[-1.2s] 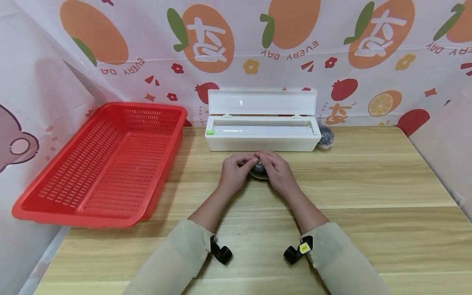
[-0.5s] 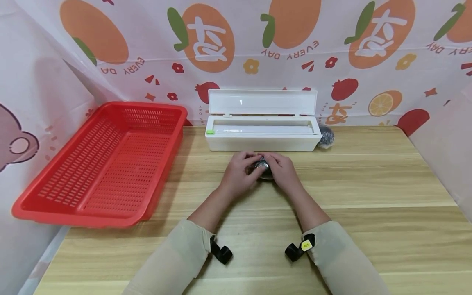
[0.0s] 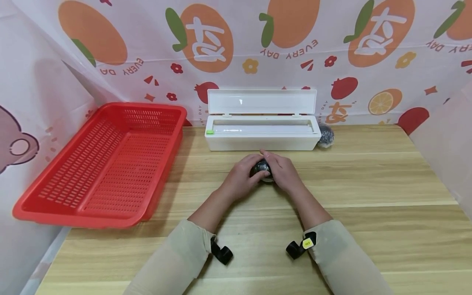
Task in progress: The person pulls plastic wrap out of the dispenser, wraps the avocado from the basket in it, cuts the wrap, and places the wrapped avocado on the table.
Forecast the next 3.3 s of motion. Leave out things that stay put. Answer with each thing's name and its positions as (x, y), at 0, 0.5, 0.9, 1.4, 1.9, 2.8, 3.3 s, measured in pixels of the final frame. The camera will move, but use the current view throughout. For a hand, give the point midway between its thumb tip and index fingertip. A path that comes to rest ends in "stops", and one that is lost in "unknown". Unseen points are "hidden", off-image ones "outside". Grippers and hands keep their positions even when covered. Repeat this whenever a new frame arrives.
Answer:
plastic-wrapped dark avocado: (263, 170) (266, 170) (260, 168) (257, 165) (258, 165) (257, 158) (256, 155)
left hand: (255, 165) (261, 167) (249, 160) (243, 155) (235, 155) (233, 154) (232, 152)
right hand: (251, 151) (256, 141) (250, 151) (245, 158) (254, 155) (256, 152) (256, 151)

